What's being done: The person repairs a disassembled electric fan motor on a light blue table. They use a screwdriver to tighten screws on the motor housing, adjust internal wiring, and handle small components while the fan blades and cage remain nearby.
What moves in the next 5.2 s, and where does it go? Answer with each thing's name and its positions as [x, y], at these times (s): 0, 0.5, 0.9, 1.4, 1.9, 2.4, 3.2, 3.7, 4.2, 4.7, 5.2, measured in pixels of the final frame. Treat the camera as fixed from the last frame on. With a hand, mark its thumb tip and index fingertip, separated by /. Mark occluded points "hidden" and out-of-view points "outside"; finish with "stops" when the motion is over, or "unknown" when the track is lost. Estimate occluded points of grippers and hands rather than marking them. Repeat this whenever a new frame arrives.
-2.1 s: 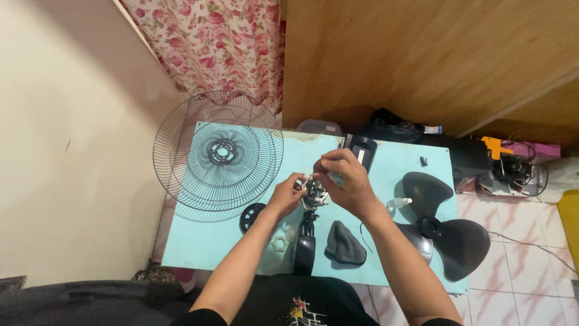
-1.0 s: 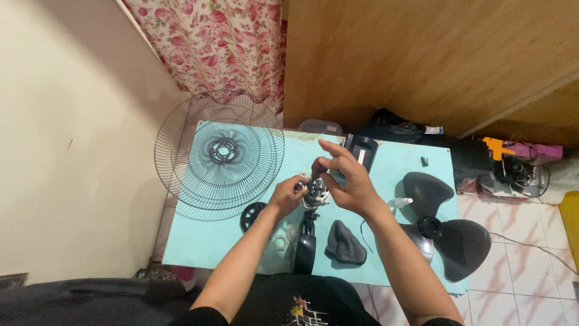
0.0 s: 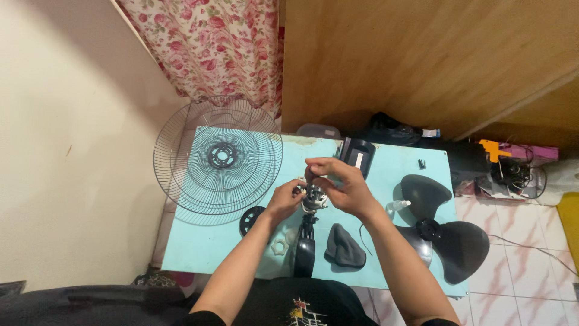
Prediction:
right hand: [316, 184]/[317, 173] [314, 184]/[321, 170] [319, 182]/[322, 170] [316, 180]/[322, 165] [318, 177]/[318, 164] [317, 177]/[320, 159] [316, 178]/[324, 165] [315, 176]/[323, 165] [319, 177]/[319, 165] [316, 178]/[320, 166] [318, 181]/[327, 168]

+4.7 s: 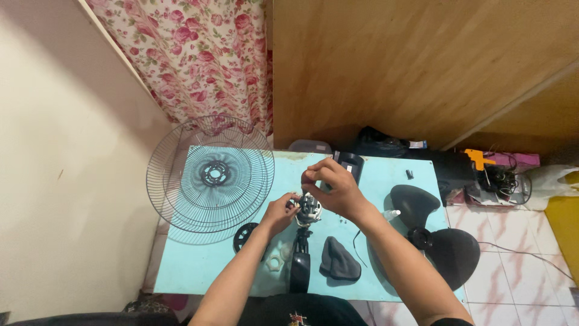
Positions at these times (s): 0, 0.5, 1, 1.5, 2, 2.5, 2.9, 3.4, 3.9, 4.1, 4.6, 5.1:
red-handled screwdriver: [308, 181] [308, 181] [306, 181] [308, 180] [307, 179] [304, 182] [305, 178] [304, 179] [381, 179] [386, 194] [365, 222] [371, 223]
right hand: [305, 188]/[308, 176] [307, 190]/[315, 178] [306, 190]/[308, 176] [306, 188]/[311, 177] [304, 186]/[311, 177] [308, 191]/[307, 176] [305, 189]/[309, 175] [303, 187]/[307, 174] [390, 189]/[408, 182] [388, 214]/[392, 206] [352, 239]/[358, 228] [324, 218]/[325, 215]

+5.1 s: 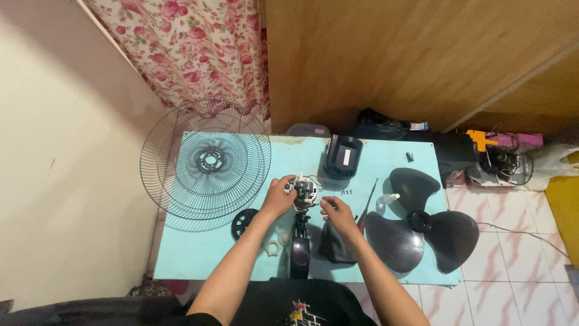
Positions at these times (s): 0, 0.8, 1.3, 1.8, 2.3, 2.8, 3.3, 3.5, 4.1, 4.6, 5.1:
fan motor with black neck: [304, 192] [301, 195] [310, 187] [327, 195] [328, 203] [321, 195] [319, 197] [318, 197] [320, 190] [324, 194] [321, 195]
small screw: hidden hidden hidden hidden hidden hidden hidden hidden hidden [343, 197] [325, 198]
left hand: [294, 192]/[294, 177] [303, 189]/[294, 184] [313, 198]/[304, 180] [330, 220]/[320, 196] [333, 229]/[322, 206] [329, 218]/[312, 198] [323, 218]/[308, 198] [324, 217]/[308, 198] [325, 212]/[310, 194] [330, 215]/[315, 197] [328, 219]/[316, 199]
right hand: [323, 202]/[323, 199] [308, 189]/[310, 196] [321, 197]/[328, 189] [335, 216]/[341, 195] [337, 225]/[345, 197] [343, 221]/[342, 198] [345, 226]/[347, 221] [347, 212]/[348, 209] [346, 208]/[344, 207] [345, 203]/[346, 198] [328, 200]/[329, 196]

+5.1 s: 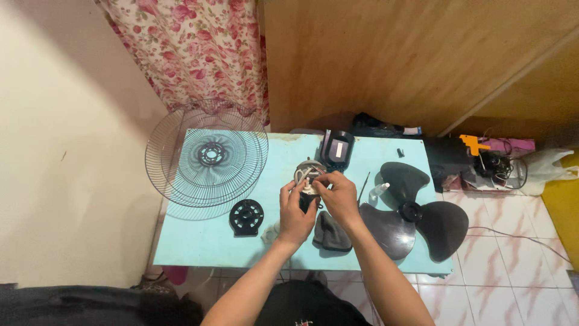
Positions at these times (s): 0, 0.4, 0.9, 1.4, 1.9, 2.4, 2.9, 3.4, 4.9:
red-handled screwdriver: [360, 197] [360, 197] [360, 197] [360, 197] [359, 203] [355, 201] [363, 216] [354, 232] [333, 220]
right hand: [315, 182]/[316, 179] [316, 182]/[319, 180] [317, 180]/[319, 178] [326, 184]/[327, 181] [342, 222]/[353, 218] [345, 217]/[356, 214] [383, 246]/[387, 232] [365, 257]/[372, 240] [353, 257]/[356, 247]

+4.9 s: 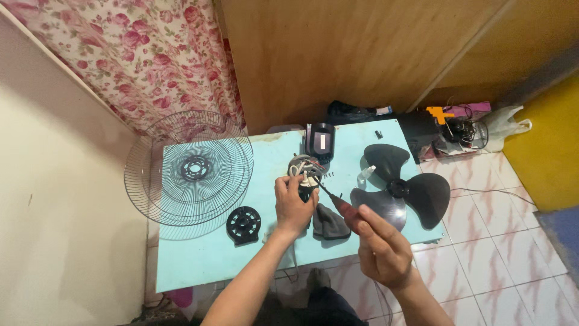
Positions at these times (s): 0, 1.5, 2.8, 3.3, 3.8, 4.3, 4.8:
red-handled screwdriver: [337, 203] [381, 244] [369, 255] [367, 252] [370, 251] [372, 252] [375, 256]
right hand: [362, 233]/[364, 222] [358, 242]/[375, 240] [351, 246]/[367, 243] [356, 241]/[363, 244] [349, 242]/[364, 239] stops

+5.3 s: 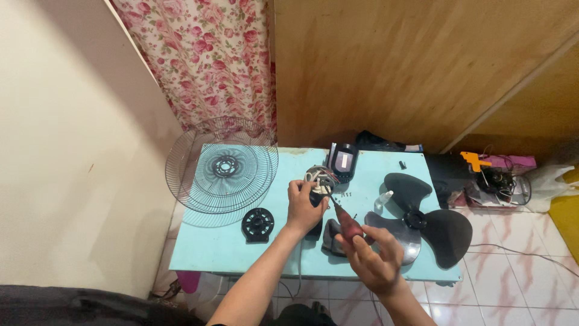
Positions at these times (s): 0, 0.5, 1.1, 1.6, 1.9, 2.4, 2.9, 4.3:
red-handled screwdriver: [341, 214] [338, 214] [341, 215] [344, 217] [344, 216] [342, 216] [344, 217] [360, 204]
right hand: [340, 238]/[354, 236] [345, 239]/[355, 239] [344, 239]/[354, 238] [345, 241]/[360, 241] [344, 240]/[359, 240] [346, 237]/[356, 239] [346, 238]/[360, 238] [354, 225]/[355, 223]

